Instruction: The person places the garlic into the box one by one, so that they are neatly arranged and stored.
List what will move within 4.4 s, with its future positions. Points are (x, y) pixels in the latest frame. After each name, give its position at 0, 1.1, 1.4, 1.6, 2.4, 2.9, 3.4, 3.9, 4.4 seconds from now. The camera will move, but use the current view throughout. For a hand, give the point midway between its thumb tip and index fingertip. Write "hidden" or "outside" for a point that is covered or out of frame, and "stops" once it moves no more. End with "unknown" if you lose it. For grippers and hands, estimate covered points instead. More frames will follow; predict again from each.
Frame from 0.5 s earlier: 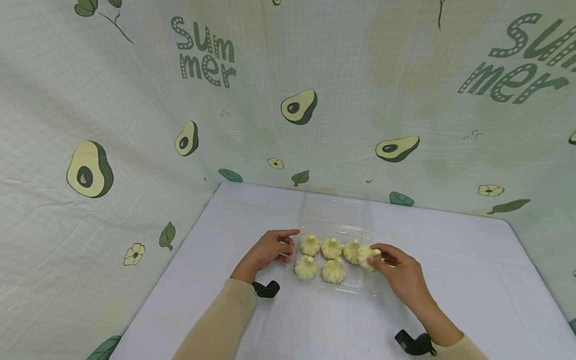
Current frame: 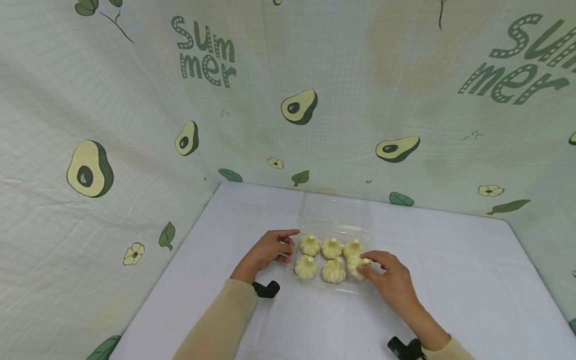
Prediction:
right hand: (363, 266) (358, 276) (358, 275) (358, 274) (382, 247) stops

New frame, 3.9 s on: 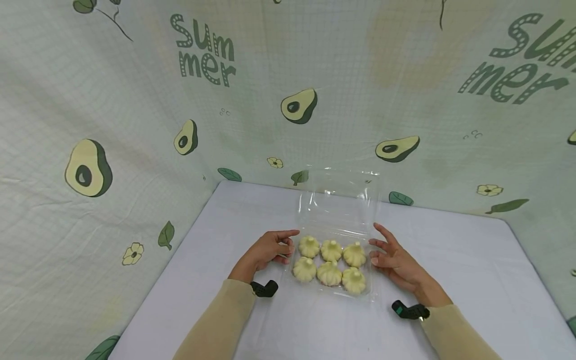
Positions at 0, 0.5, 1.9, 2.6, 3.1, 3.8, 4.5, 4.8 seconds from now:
left hand: (298, 244) (297, 243) (294, 238) (295, 243) (293, 239) (290, 233) (287, 261) (288, 274)
right hand: (377, 244) (377, 246) (379, 249) (379, 251) (375, 268) (371, 289) (368, 286) (366, 287)

